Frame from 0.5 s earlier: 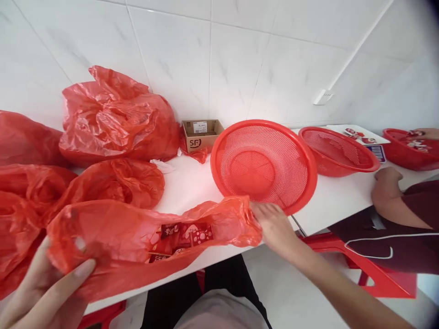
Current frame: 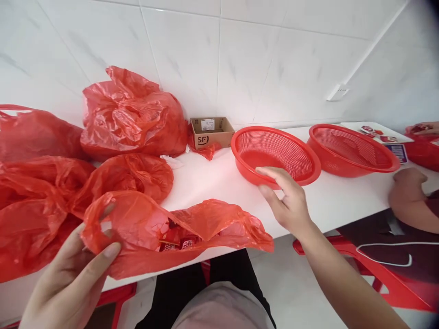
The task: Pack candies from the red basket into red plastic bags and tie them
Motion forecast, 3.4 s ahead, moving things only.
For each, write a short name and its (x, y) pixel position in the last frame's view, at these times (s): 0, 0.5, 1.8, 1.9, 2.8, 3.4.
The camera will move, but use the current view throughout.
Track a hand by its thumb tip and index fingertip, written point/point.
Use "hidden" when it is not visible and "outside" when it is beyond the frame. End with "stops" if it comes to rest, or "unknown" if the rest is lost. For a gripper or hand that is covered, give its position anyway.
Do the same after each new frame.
small red plastic bag: (177, 234) (189, 203) (182, 197) (178, 204) (191, 214) (201, 201)
right hand: (258, 192)/(252, 170) (268, 148)/(262, 139) (227, 197)/(228, 200) (230, 191)/(232, 194) (200, 172)/(191, 166) (212, 164)/(214, 169)

